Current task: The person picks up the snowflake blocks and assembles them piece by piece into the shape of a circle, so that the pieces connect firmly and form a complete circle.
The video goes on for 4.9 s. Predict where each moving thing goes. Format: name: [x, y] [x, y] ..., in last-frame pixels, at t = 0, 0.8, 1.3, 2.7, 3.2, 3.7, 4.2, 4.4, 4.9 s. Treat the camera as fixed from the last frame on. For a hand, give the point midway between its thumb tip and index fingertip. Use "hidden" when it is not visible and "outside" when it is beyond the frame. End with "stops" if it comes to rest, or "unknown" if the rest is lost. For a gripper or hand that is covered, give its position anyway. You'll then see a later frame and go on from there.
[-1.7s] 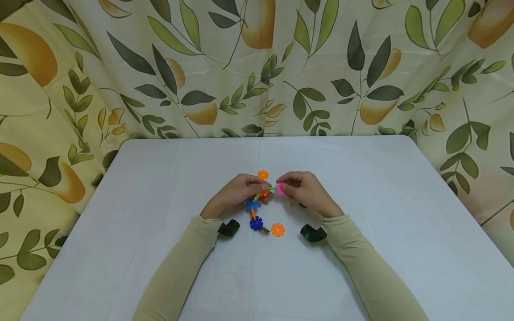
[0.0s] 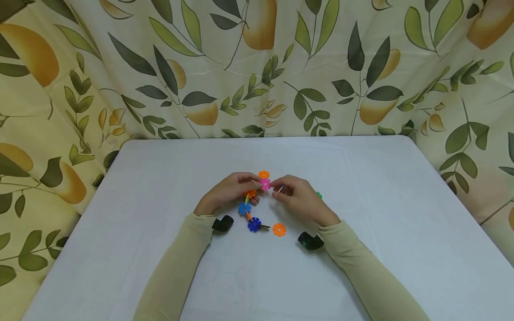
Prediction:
multicolored snowflake block chain: [246, 207] [245, 208] [245, 211] [252, 215] stops
pink snowflake block: [265, 185] [263, 186] [262, 187] [272, 195] [272, 196] [268, 194] stops
orange snowflake block: [279, 229] [279, 229] [282, 231] [283, 197] [279, 195] [274, 192] stops
left hand: [271, 185] [269, 186] [268, 187] [278, 193] [280, 195] [277, 191] stops
right hand: [280, 191] [292, 222] [293, 231] [293, 202] [288, 199] [283, 193] [295, 183] [295, 188] [297, 191]

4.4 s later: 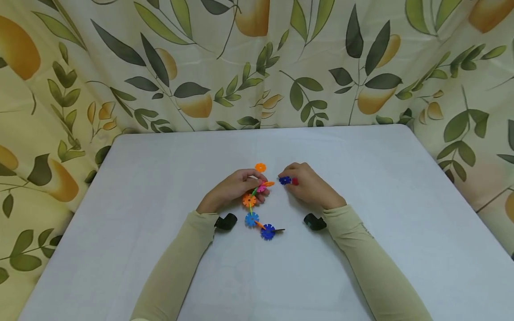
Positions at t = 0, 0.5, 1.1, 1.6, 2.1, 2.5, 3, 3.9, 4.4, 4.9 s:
dark blue snowflake block: [285, 180] [287, 182] [295, 178] [284, 182] [277, 186] [276, 187] [275, 188] [272, 178] [271, 178] [269, 181]
pink snowflake block: [295, 181] [295, 181] [295, 181] hidden hidden hidden hidden hidden hidden [306, 183]
right hand: [292, 181] [294, 184] [305, 175] [295, 178] [288, 182] [286, 183] [285, 184] [290, 171] [302, 177] [313, 182]

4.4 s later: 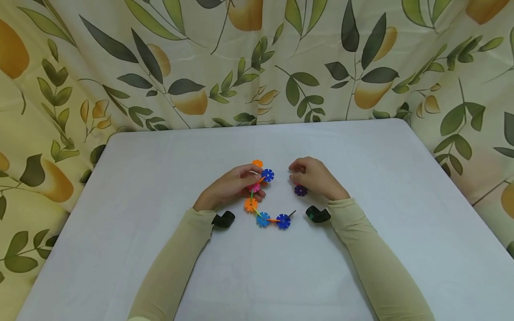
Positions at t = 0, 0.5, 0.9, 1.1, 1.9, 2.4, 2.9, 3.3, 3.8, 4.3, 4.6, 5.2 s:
multicolored snowflake block chain: [251, 206] [250, 208] [250, 209] [250, 209] [250, 210] [250, 211] [250, 210] [251, 211] [249, 212] [249, 212] [248, 214] [251, 219]
pink snowflake block: [255, 187] [251, 191] [251, 191] [250, 191] [250, 192] [251, 192] [250, 191] [250, 193] [249, 193] [248, 194] [247, 194] [246, 200]
orange snowflake block: [261, 180] [258, 183] [256, 184] [256, 184] [257, 184] [257, 185] [256, 184] [256, 185] [254, 185] [254, 186] [252, 187] [251, 191]
dark blue snowflake block: [267, 175] [266, 178] [264, 178] [264, 178] [265, 179] [264, 180] [263, 180] [262, 180] [261, 180] [260, 180] [260, 183] [258, 186]
pink snowflake block: hidden [302, 180] [308, 172] [303, 174] [275, 179] [272, 180] [271, 179] [270, 178] [268, 178] [269, 179] [267, 179] [265, 181]
right hand: [299, 173] [310, 179] [313, 174] [311, 173] [285, 182] [283, 183] [281, 183] [281, 182] [289, 179] [307, 188] [311, 191] [307, 181]

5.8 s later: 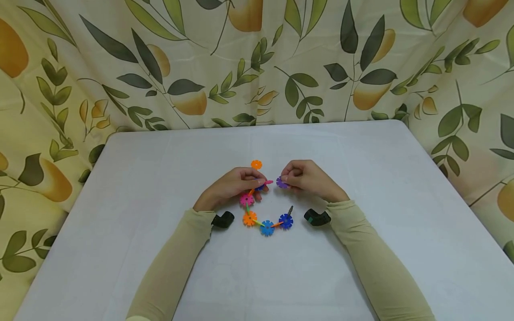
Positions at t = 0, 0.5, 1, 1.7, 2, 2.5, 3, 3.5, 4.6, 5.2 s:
multicolored snowflake block chain: [250, 219] [250, 221] [251, 220] [246, 227] [245, 228] [245, 231] [246, 231] [246, 230] [259, 230] [260, 231]
pink snowflake block: [247, 200] [247, 202] [247, 202] [237, 209] [236, 210] [235, 213] [235, 213] [236, 213] [244, 215] [246, 216]
orange snowflake block: [251, 192] [251, 193] [250, 194] [239, 200] [240, 200] [239, 203] [238, 203] [238, 202] [245, 204] [245, 205]
dark blue snowflake block: [259, 188] [259, 190] [258, 190] [245, 193] [244, 194] [242, 196] [242, 195] [242, 195] [245, 196] [246, 196]
pink snowflake block: [268, 182] [268, 185] [266, 184] [252, 187] stops
purple snowflake block: [282, 183] [275, 185] [273, 185] [260, 184] stops
orange snowflake block: [256, 164] [256, 164] [256, 164] [256, 164] [256, 165] [257, 167] [267, 169] [276, 180] [268, 184] [269, 182]
left hand: [274, 183] [275, 184] [274, 184] [265, 183] stops
right hand: [291, 180] [284, 181] [281, 181] [274, 162] [266, 159] [267, 166] [275, 170] [285, 181] [278, 188] [277, 187]

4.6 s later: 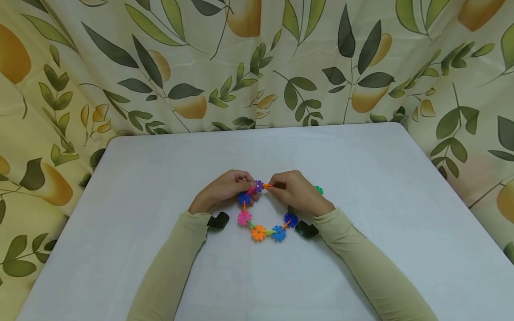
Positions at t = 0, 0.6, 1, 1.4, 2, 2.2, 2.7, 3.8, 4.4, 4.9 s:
green snowflake block: [320, 190] [320, 190] [320, 190] [320, 190] [320, 190] [316, 191] [315, 191] [307, 183] [290, 184] [282, 188]
left hand: [264, 187] [267, 188] [267, 185] [266, 184] [265, 182] [264, 181] [267, 182] [268, 184] [274, 186] [275, 188]
right hand: [277, 191] [276, 189] [281, 186] [299, 178] [322, 185] [324, 189] [329, 191] [316, 180] [299, 181] [291, 185]

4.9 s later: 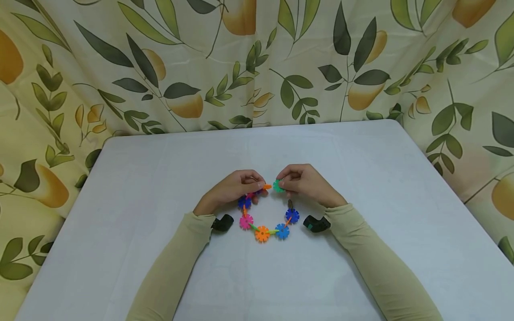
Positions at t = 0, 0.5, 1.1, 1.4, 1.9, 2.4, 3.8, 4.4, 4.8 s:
multicolored snowflake block chain: [263, 235] [262, 235] [263, 234] [264, 230] [268, 217] [271, 216] [275, 223] stops
pink snowflake block: [247, 222] [246, 223] [247, 221] [248, 219] [249, 211] [252, 213] [256, 224] stops
orange snowflake block: [244, 211] [245, 212] [245, 211] [245, 209] [244, 202] [245, 206] [249, 217] stops
purple snowflake block: hidden hidden hidden hidden [247, 183] [243, 184] [245, 191] [248, 193] [249, 194]
orange snowflake block: [267, 187] [266, 188] [265, 186] [264, 181] [255, 175] [250, 175] [252, 184] stops
green snowflake block: [279, 186] [274, 188] [272, 185] [271, 180] [262, 169] [257, 170] [259, 180] [262, 181] [263, 183]
left hand: [273, 186] [274, 187] [273, 184] [271, 181] [263, 173] [259, 173] [265, 179] [269, 180] [271, 182]

